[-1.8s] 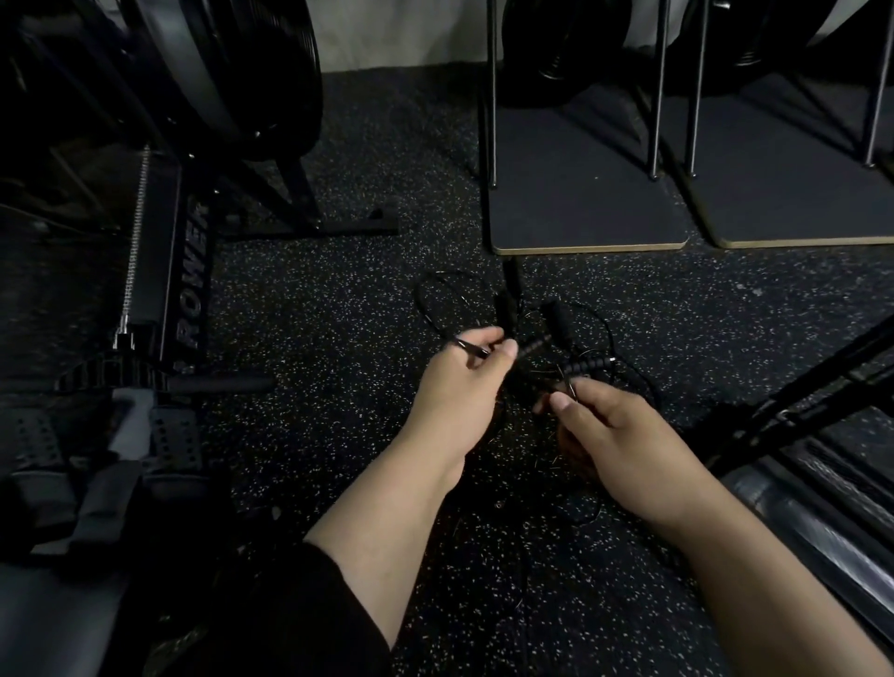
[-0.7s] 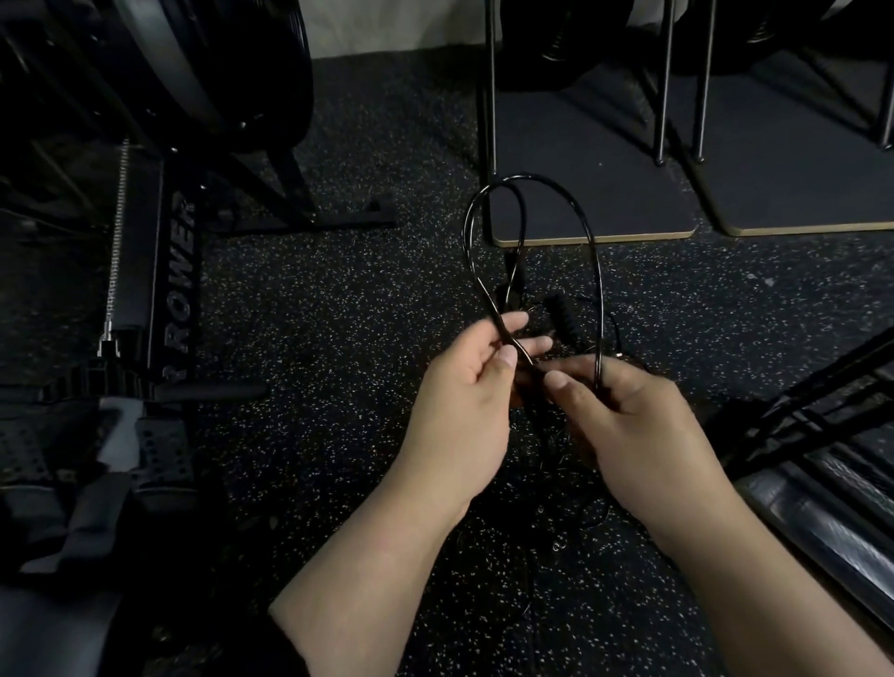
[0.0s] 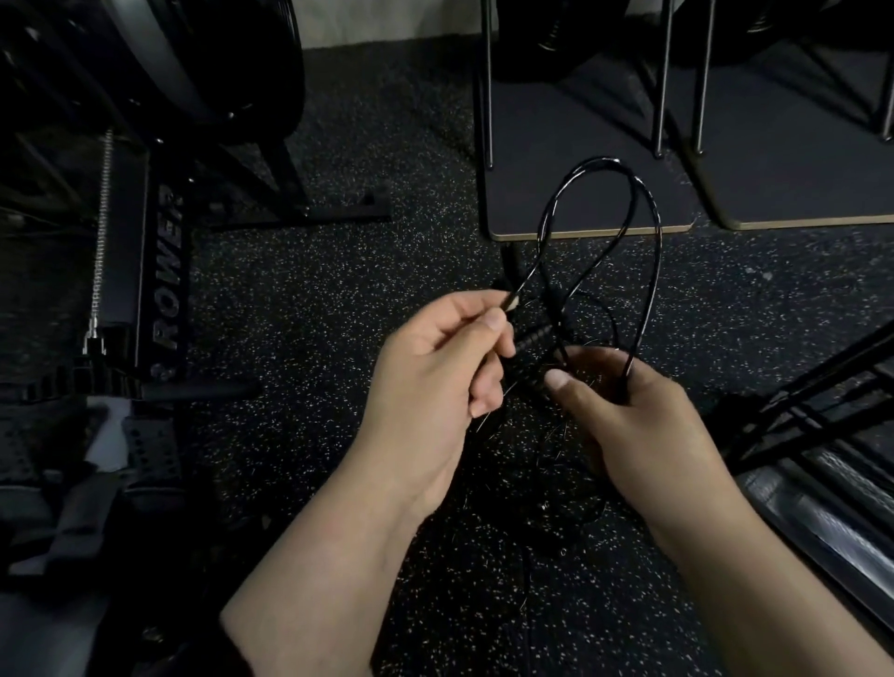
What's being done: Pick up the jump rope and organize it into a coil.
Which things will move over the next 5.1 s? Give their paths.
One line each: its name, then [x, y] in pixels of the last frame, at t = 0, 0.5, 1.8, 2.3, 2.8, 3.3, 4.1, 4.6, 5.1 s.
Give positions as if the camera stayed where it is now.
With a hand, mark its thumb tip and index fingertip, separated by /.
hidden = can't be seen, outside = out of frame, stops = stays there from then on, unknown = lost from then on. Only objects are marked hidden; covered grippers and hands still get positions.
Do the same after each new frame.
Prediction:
black jump rope with foam handles: [559, 335] [550, 336] [533, 329] [501, 336] [514, 355] [526, 361] [482, 387] [494, 392] [522, 356]
left hand: [495, 322]/[517, 310] [475, 322]/[493, 309] [450, 300]/[462, 290] [468, 326]/[480, 324] [495, 350]/[511, 336] [488, 309]/[499, 344] [384, 255]/[390, 292] [364, 264]/[383, 273] [465, 280]/[500, 285]
right hand: [557, 365]/[562, 353] [561, 364]/[539, 370] [597, 342]/[565, 359] [573, 361]/[564, 399] [555, 367]/[529, 341] [552, 371]/[543, 349] [518, 410]/[515, 408] [487, 459]/[483, 468] [541, 380]/[533, 412]

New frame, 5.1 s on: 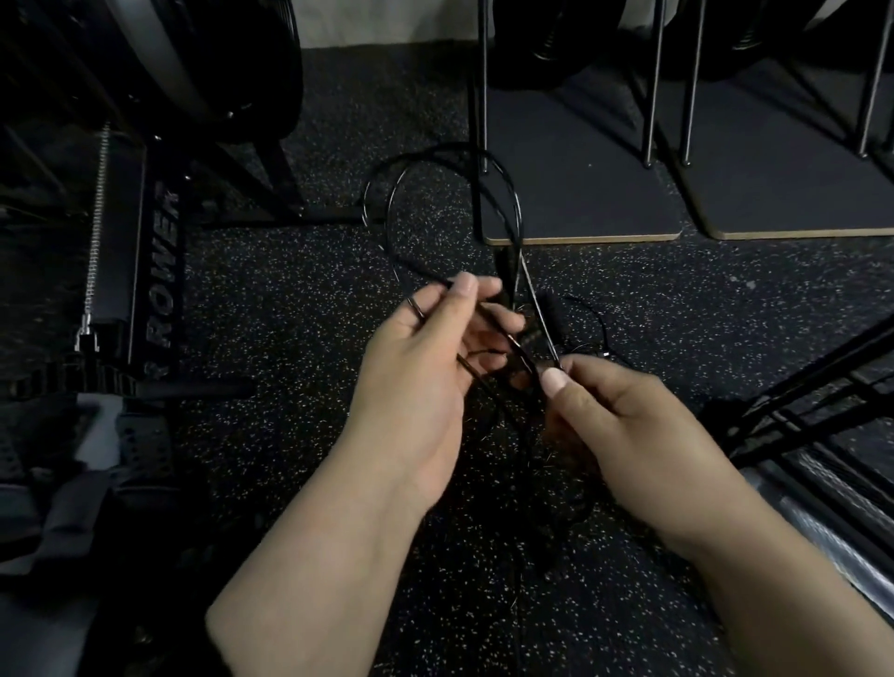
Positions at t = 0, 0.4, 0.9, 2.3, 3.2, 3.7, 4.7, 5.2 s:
black jump rope with foam handles: [525, 357] [488, 367] [459, 387] [465, 357] [545, 337] [535, 361] [512, 431] [570, 366]
left hand: [472, 284]/[505, 290] [328, 228]/[368, 218] [264, 186]/[305, 171] [244, 201]/[271, 160] [398, 236]/[434, 238] [416, 256]/[455, 285] [466, 261]/[511, 311] [508, 339]/[528, 353]
right hand: [544, 380]/[534, 411] [548, 387]/[543, 413] [517, 458]/[498, 453] [565, 402]/[569, 445] [561, 373]/[539, 397] [552, 357]/[538, 373] [508, 417]/[506, 426] [653, 294]/[630, 321]

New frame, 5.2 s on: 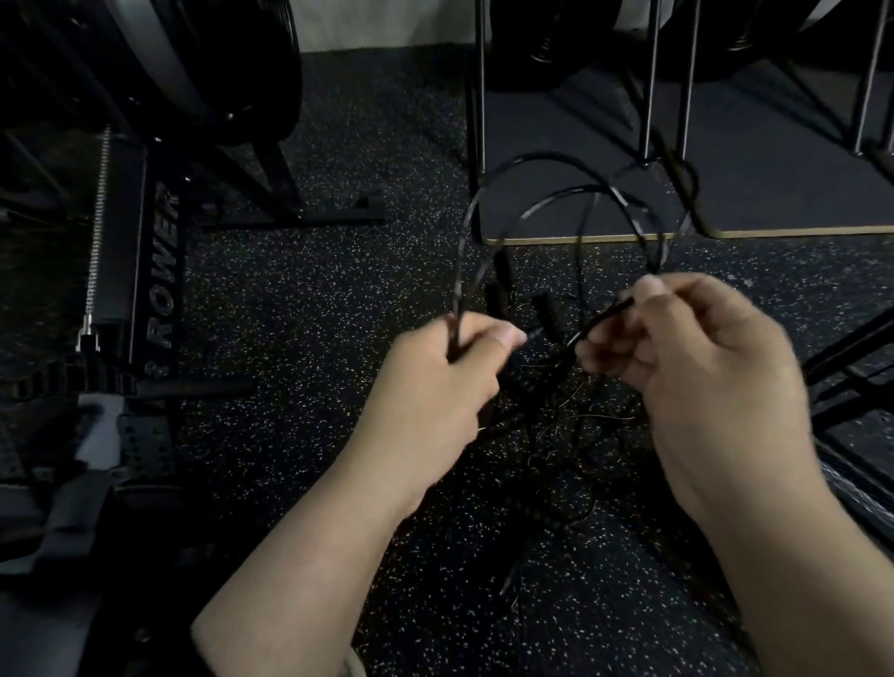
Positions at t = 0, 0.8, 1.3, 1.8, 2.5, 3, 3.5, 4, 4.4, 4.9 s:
black jump rope with foam handles: [566, 356] [548, 329] [574, 378] [575, 369] [585, 395] [566, 339] [558, 316] [549, 369] [555, 399] [569, 366]
left hand: [505, 331]/[525, 345] [519, 347]/[536, 349] [549, 411]/[553, 393] [564, 386]/[558, 374] [571, 413]/[587, 414] [540, 351]/[552, 364] [507, 351]/[539, 355] [533, 391]/[521, 431] [537, 374]/[558, 387] [510, 357]/[530, 370]
right hand: [647, 284]/[624, 311] [530, 364]/[528, 376] [745, 215]/[725, 231] [750, 225]/[726, 231] [759, 214]/[750, 221] [530, 387]/[535, 407] [561, 321]/[545, 358] [714, 211]/[665, 251] [540, 364]/[533, 367] [616, 286]/[581, 321]

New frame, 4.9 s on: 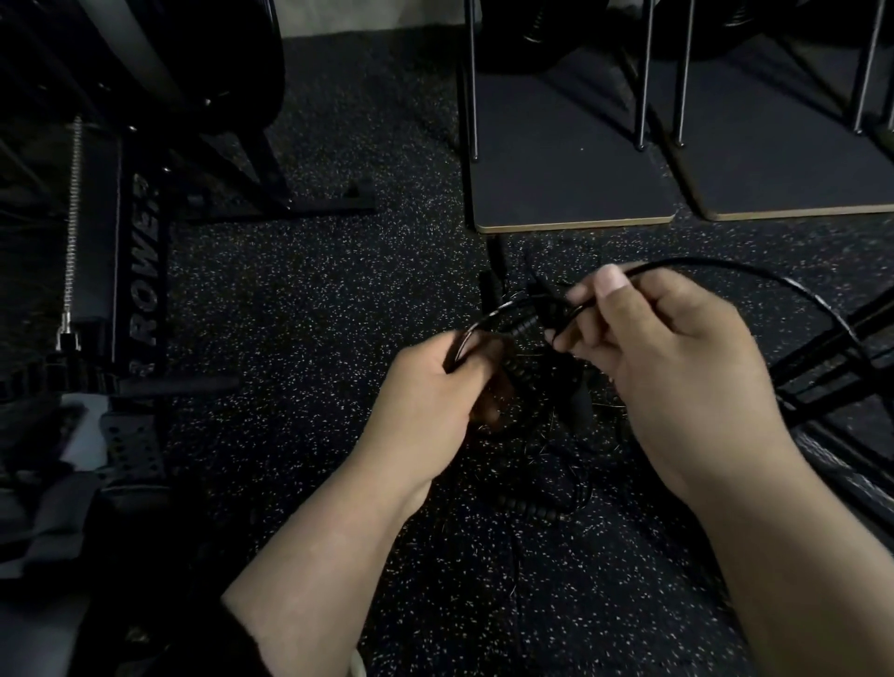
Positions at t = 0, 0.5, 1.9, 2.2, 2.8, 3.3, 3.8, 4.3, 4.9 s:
black jump rope with foam handles: [559, 356] [564, 374] [544, 369] [543, 362] [505, 360] [450, 347] [468, 361] [424, 392] [432, 462]
left hand: [497, 347]/[518, 361] [551, 354]/[527, 380] [521, 336]/[541, 351] [546, 379]/[552, 348] [523, 366]/[512, 354] [334, 254]/[395, 268] [429, 272]/[464, 295] [403, 328]/[419, 341] [443, 427]/[443, 441]
right hand: [606, 270]/[569, 308] [629, 260]/[597, 291] [642, 264]/[609, 289] [651, 262]/[619, 284] [534, 356]/[525, 361] [560, 368]/[547, 367] [472, 404]/[467, 356] [555, 356]/[546, 376] [547, 530]/[524, 514]

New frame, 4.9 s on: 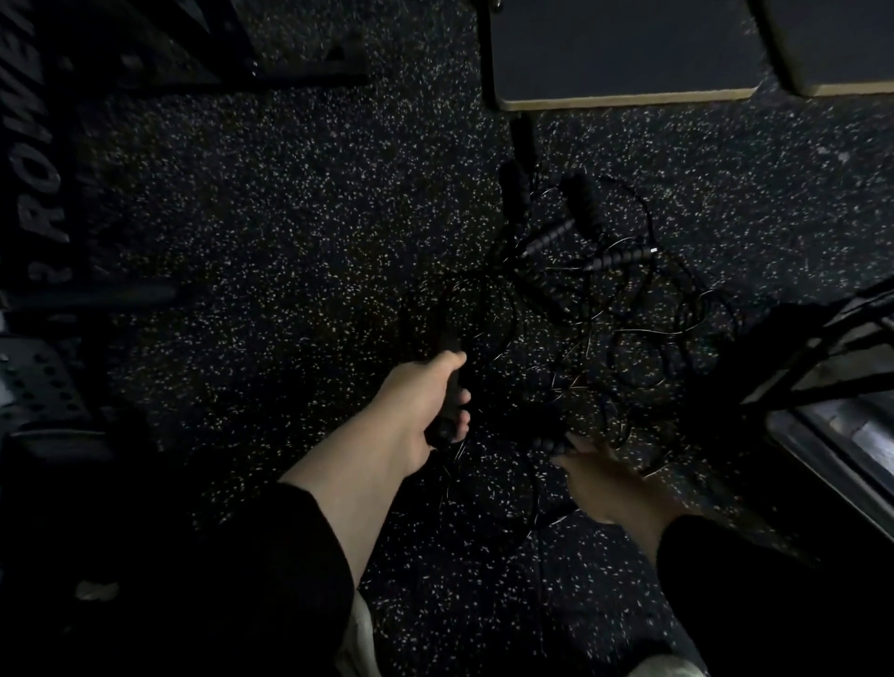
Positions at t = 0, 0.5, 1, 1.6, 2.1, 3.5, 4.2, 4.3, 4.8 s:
black jump rope with foam handles: [450, 405] [461, 391] [629, 27] hidden hidden hidden hidden hidden hidden
left hand: [466, 359]/[466, 377] [477, 337]/[479, 357] outside/[518, 17] unknown
right hand: [582, 477]/[552, 457] [553, 421]/[557, 405] outside unknown

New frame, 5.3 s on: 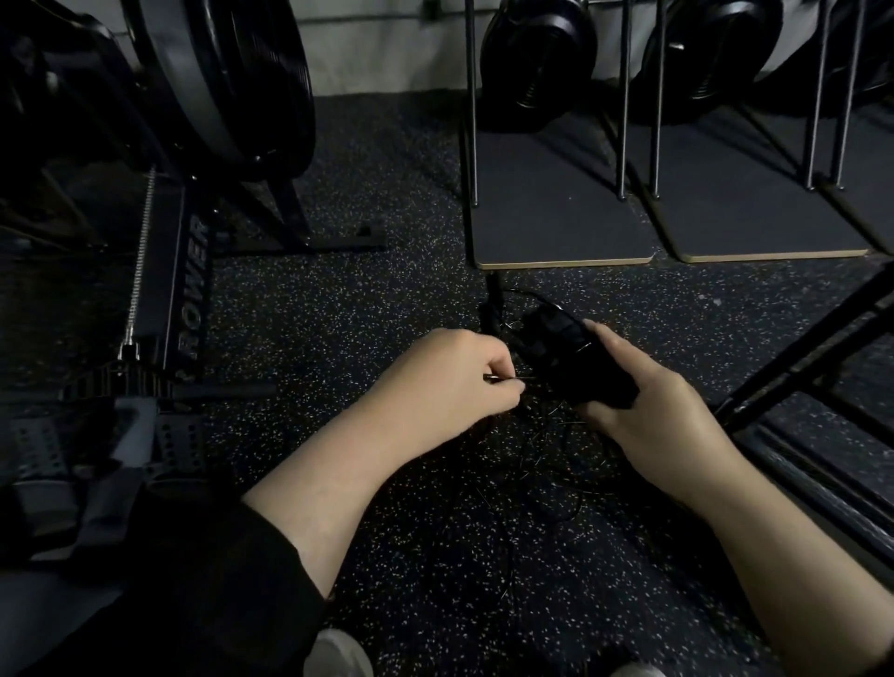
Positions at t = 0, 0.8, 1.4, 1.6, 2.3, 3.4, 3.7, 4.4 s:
black jump rope with foam handles: [576, 360] [563, 398] [554, 403] [584, 383] [566, 390] [529, 402] [516, 402] [558, 381]
left hand: [522, 382]/[511, 389] [544, 390]/[556, 341] [454, 309]/[466, 313] [455, 427]/[467, 357] [499, 334]/[511, 337] [537, 356]/[542, 376] [497, 356]/[522, 376] [519, 401]/[511, 411]
right hand: [578, 407]/[576, 313] [616, 436]/[532, 356] [566, 445]/[562, 430] [588, 411]/[584, 398] [576, 446]/[538, 412] [551, 465]/[543, 410] [528, 469]/[518, 337] [573, 419]/[547, 335]

